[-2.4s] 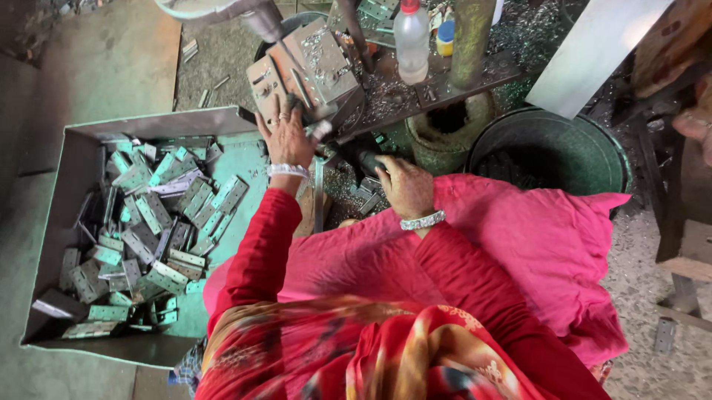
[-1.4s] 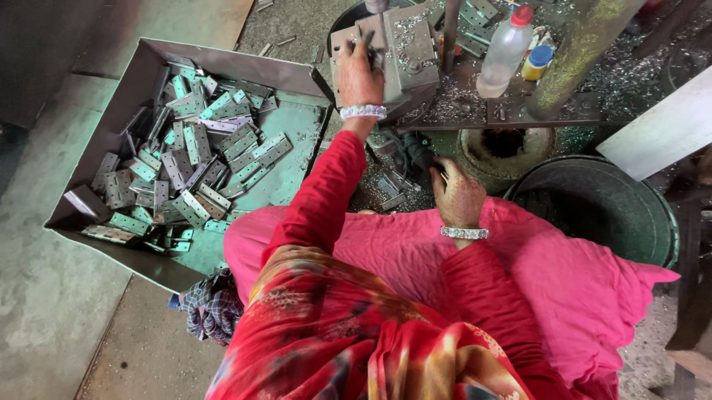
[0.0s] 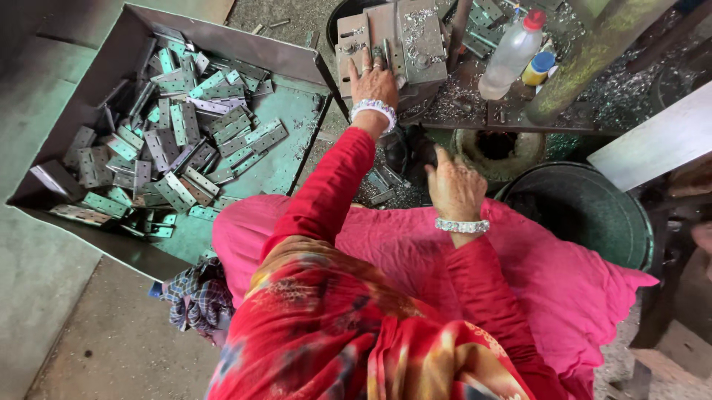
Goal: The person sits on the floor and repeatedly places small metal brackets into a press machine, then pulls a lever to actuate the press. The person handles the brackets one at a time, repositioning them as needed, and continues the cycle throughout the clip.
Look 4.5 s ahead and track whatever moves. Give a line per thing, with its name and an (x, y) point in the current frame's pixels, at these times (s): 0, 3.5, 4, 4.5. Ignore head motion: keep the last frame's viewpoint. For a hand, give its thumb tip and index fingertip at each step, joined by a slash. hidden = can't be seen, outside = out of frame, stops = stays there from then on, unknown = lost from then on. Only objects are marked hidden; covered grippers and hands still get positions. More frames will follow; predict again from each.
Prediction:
cloth-wrapped press lever: (424, 150) (432, 163) (438, 172) (445, 164)
left hand: (398, 78)/(389, 66) (389, 87)/(393, 76) (400, 98)/(403, 88) (305, 122)/(298, 107)
right hand: (430, 169)/(440, 149) (429, 182)/(455, 182) (430, 182)/(457, 171) (455, 191)/(466, 170)

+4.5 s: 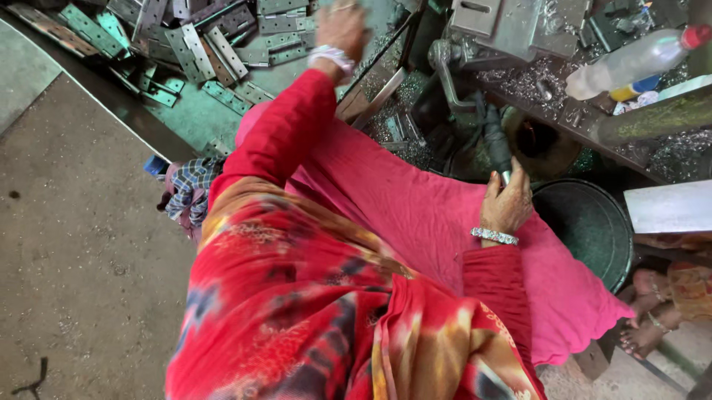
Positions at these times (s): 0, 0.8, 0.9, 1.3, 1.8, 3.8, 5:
cloth-wrapped press lever: (497, 142) (489, 146) (489, 143) (487, 143) (485, 141) (490, 133) (499, 109)
small metal hinge bracket: (324, 39) (325, 51) (326, 50) (440, 3) (495, 15) hidden (496, 12)
left hand: (372, 29)/(370, 6) (316, 59)/(300, 29) (319, 53)/(305, 33) (414, 7)/outside (494, 52)/(471, 58) unknown
right hand: (493, 173)/(515, 157) (486, 172)/(506, 161) (485, 171)/(505, 159) (482, 164)/(502, 154) (473, 161)/(498, 157) (478, 141)/(503, 141) (502, 110)/(522, 115)

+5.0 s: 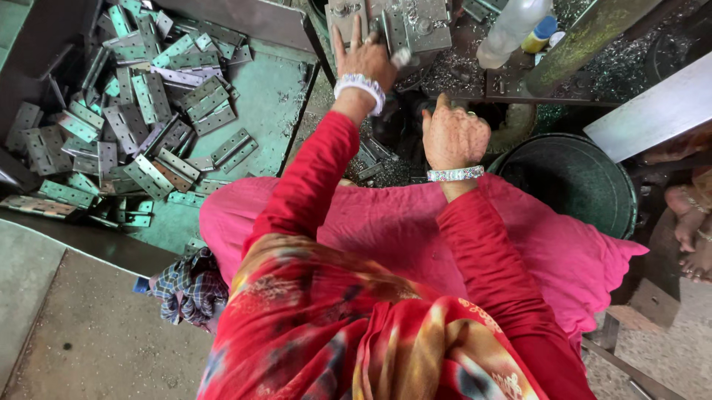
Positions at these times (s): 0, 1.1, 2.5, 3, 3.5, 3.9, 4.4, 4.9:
cloth-wrapped press lever: (421, 111) (431, 141) (428, 137) (425, 130) (426, 120) (431, 144) (447, 136) (448, 139)
small metal hinge bracket: (377, 36) (376, 30) hidden hidden hidden (358, 27) (306, 120) hidden
left hand: (397, 62)/(380, 65) (390, 49)/(380, 38) (383, 35)/(379, 23) unknown
right hand: (423, 111)/(444, 107) (428, 156)/(450, 146) (425, 154)/(448, 148) (424, 153)/(446, 150) (426, 144)/(449, 144) (433, 163)/(451, 154) (458, 162)/(469, 144) (458, 163)/(469, 146)

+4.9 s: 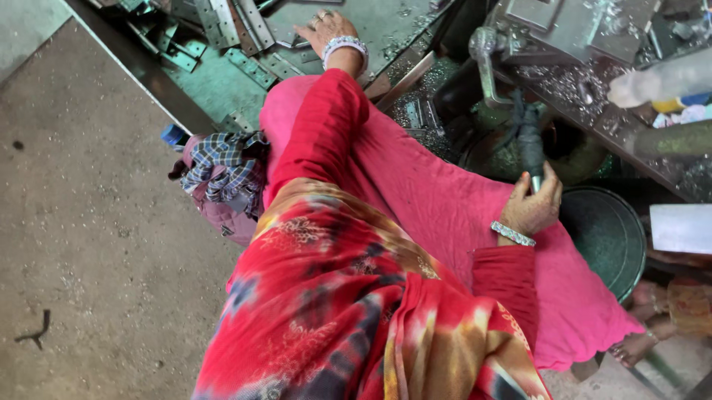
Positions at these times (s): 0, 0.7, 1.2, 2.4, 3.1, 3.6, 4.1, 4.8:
cloth-wrapped press lever: (531, 147) (517, 137) (520, 144) (526, 125) (510, 138) (516, 136) (519, 130) (540, 99)
small metal hinge bracket: (294, 37) (333, 47) outside hidden hidden hidden hidden hidden
left hand: (336, 20)/(329, 12) (335, 47)/(329, 26) outside (554, 22)/(544, 12) (551, 19)/outside unknown
right hand: (525, 174)/(546, 164) (510, 167)/(531, 158) (513, 164)/(536, 154) (512, 151)/(537, 151) (498, 155)/(522, 157) (500, 154)/(523, 156) (506, 152)/(530, 152) (544, 106)/(561, 113)

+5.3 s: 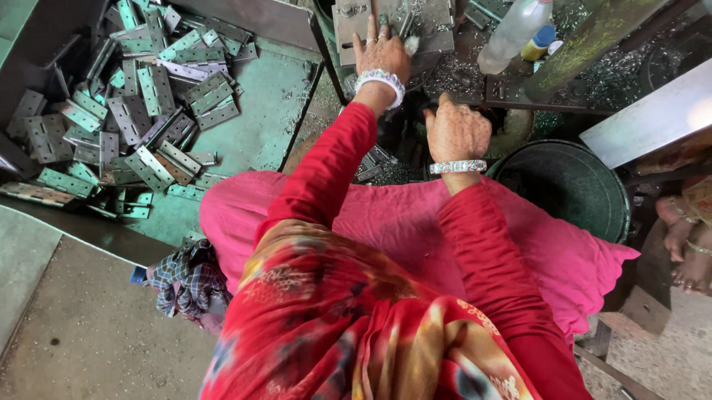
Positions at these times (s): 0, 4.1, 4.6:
cloth-wrapped press lever: (421, 109) (447, 95) (439, 100)
left hand: (410, 50)/(395, 48) (258, 114)/(244, 110) (271, 117)/(233, 108)
right hand: (425, 113)/(444, 111) (466, 79)/(478, 75) (457, 89)/(465, 88)

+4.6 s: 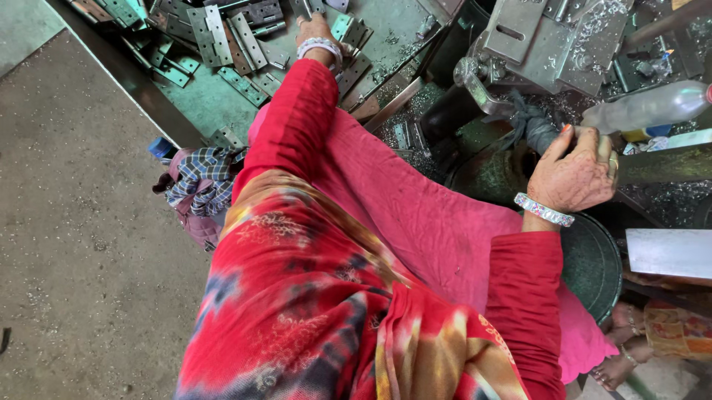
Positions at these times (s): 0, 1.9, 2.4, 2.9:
cloth-wrapped press lever: (542, 133) (489, 167) (491, 165) (496, 166)
small metal hinge bracket: (308, 9) (525, 30) hidden hidden
left hand: (353, 47)/(318, 14) (532, 57)/(535, 40) unknown
right hand: (567, 133)/(575, 136) (477, 186)/(508, 177) (478, 184)/(505, 182) (485, 187)/(511, 184)

